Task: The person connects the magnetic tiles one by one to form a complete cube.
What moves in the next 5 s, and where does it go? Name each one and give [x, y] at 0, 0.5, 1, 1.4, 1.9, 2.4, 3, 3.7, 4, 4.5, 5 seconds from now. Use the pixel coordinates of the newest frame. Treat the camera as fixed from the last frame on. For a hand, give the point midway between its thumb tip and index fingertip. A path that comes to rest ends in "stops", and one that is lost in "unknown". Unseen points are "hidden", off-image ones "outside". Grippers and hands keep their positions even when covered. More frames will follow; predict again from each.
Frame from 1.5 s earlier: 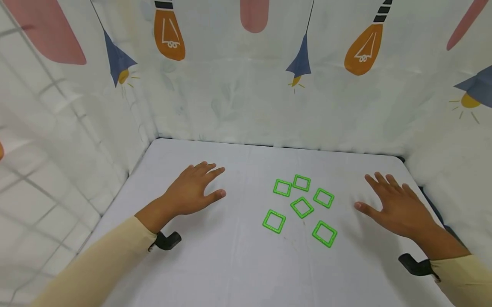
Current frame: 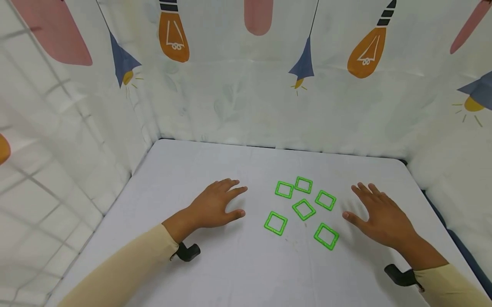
left hand: [238, 203] [244, 210] [250, 216] [251, 218] [255, 220] [258, 220] [260, 221] [262, 221] [262, 222] [261, 227] [260, 229]
right hand: [345, 203] [341, 205] [336, 208] [332, 210] [324, 211] [318, 212] [310, 213] [304, 216] stops

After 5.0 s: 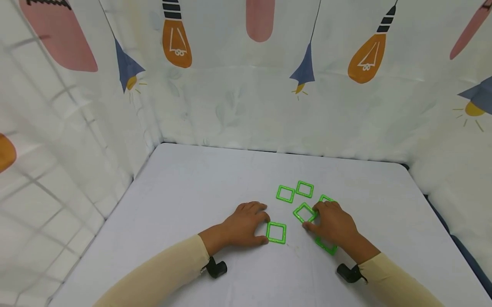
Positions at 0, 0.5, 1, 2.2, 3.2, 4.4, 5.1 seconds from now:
green square magnetic tile: [305, 214] [303, 213] [302, 215] [287, 214] [280, 216] [278, 218] [277, 220]
right hand: [304, 221] [303, 218] [304, 216] [288, 217] [280, 218] [278, 220] [276, 220]

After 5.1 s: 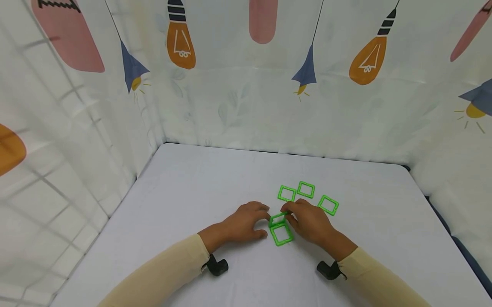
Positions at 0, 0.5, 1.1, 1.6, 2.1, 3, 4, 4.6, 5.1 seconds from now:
right hand: [277, 219] [273, 219] [270, 219] [279, 217] [293, 216] [310, 224] [323, 238] [328, 245] [327, 244]

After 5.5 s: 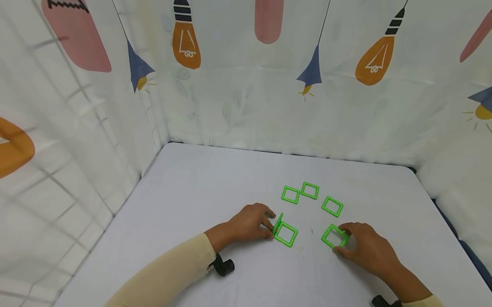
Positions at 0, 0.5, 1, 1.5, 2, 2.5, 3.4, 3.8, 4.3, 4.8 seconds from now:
green square magnetic tile: [335, 238] [337, 233] [334, 230] [323, 223] [311, 218] [305, 217] [294, 217] [290, 219] stops
right hand: [331, 244] [335, 237] [337, 233] [328, 227] [315, 223] [309, 222] [295, 221] [292, 223] stops

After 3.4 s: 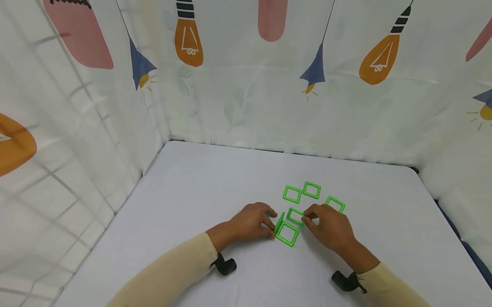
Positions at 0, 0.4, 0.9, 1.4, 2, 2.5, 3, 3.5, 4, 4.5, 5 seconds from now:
green square magnetic tile: [280, 224] [279, 224] [281, 223] [280, 223] [280, 224] [280, 225] [278, 226] [277, 232] [280, 240] stops
green square magnetic tile: [296, 217] [292, 218] [292, 220] [292, 220] [293, 221] [293, 220] [290, 219] [283, 220] [278, 223] stops
right hand: [297, 221] [294, 223] [294, 225] [293, 226] [294, 223] [291, 226] [290, 226] [288, 222] [284, 221] [282, 219] [290, 218]

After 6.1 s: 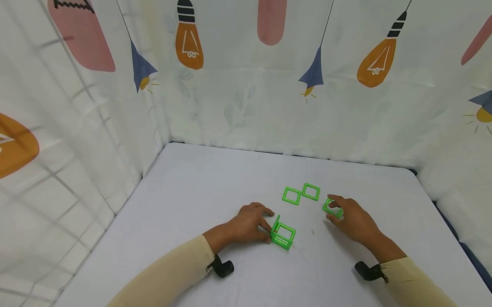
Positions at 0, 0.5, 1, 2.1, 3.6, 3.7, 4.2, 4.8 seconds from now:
green square magnetic tile: [333, 207] [333, 207] [333, 208] [335, 206] [317, 211] [316, 211] [308, 212] [299, 213]
right hand: [322, 208] [331, 207] [334, 209] [334, 209] [317, 213] [316, 213] [308, 214] [300, 217]

